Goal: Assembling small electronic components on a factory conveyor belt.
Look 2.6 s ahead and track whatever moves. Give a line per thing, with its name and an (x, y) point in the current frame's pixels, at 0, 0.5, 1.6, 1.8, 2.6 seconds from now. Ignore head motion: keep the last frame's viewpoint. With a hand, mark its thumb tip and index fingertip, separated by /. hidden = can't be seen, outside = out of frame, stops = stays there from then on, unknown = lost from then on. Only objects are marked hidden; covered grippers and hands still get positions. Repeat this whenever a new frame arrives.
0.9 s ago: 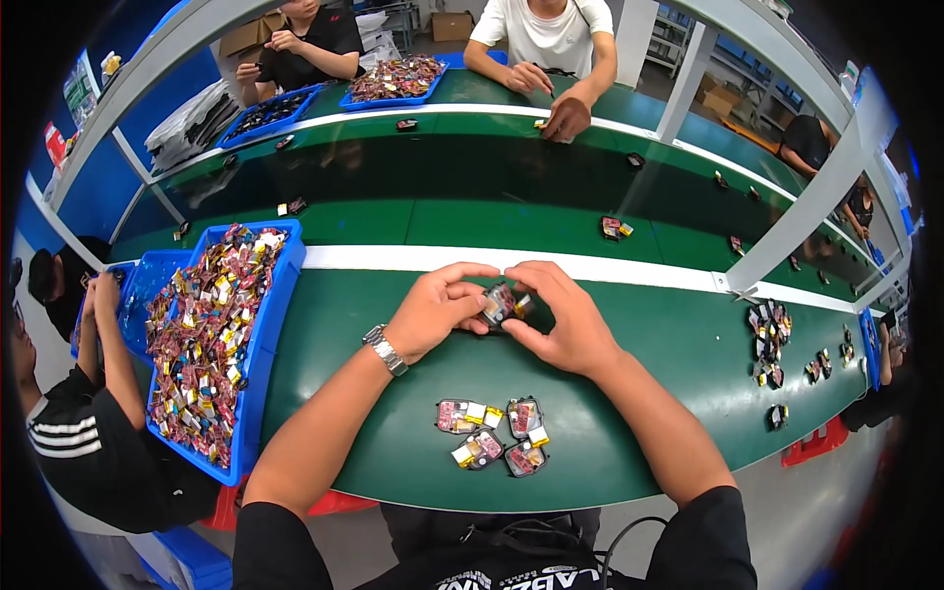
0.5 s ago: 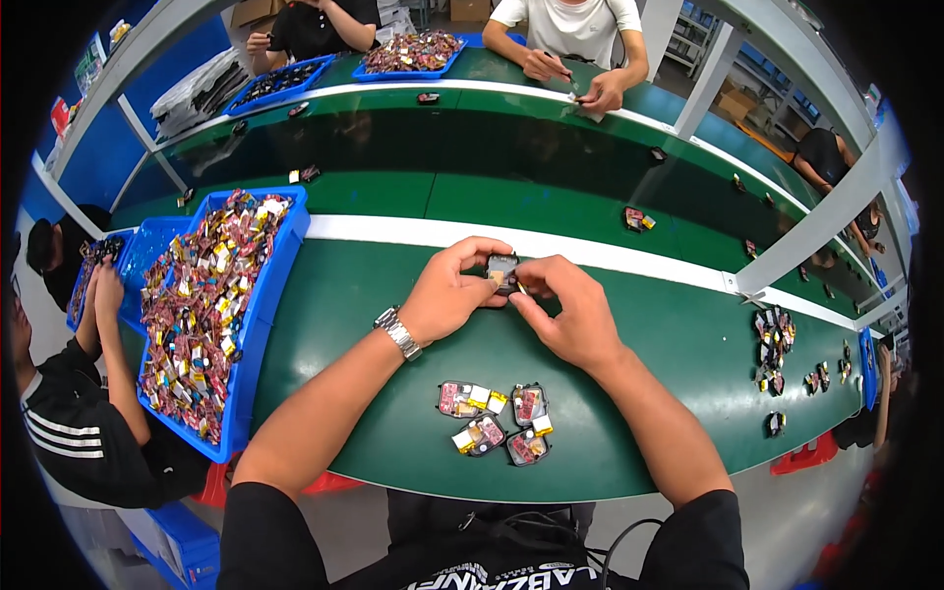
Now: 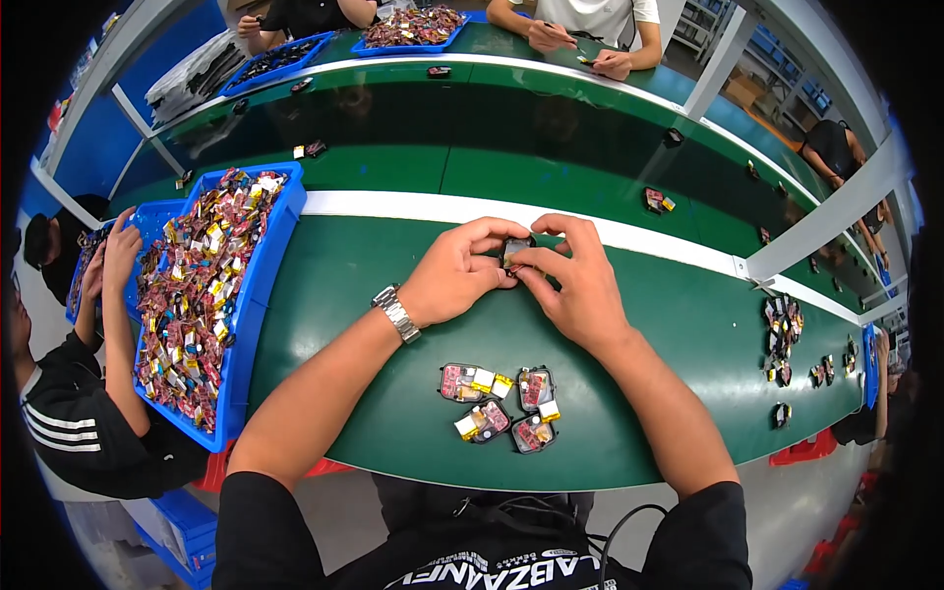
small black housing with circuit board: (516, 254) (516, 261) (501, 278) (499, 274) (514, 256)
left hand: (504, 271)/(523, 236) (507, 272)/(528, 242) (483, 259)/(484, 258) (482, 252)/(484, 253) (492, 258)/(509, 232)
right hand: (528, 274)/(525, 259) (528, 276)/(528, 267) (504, 277)/(506, 276) (502, 275)/(502, 272) (518, 271)/(520, 260)

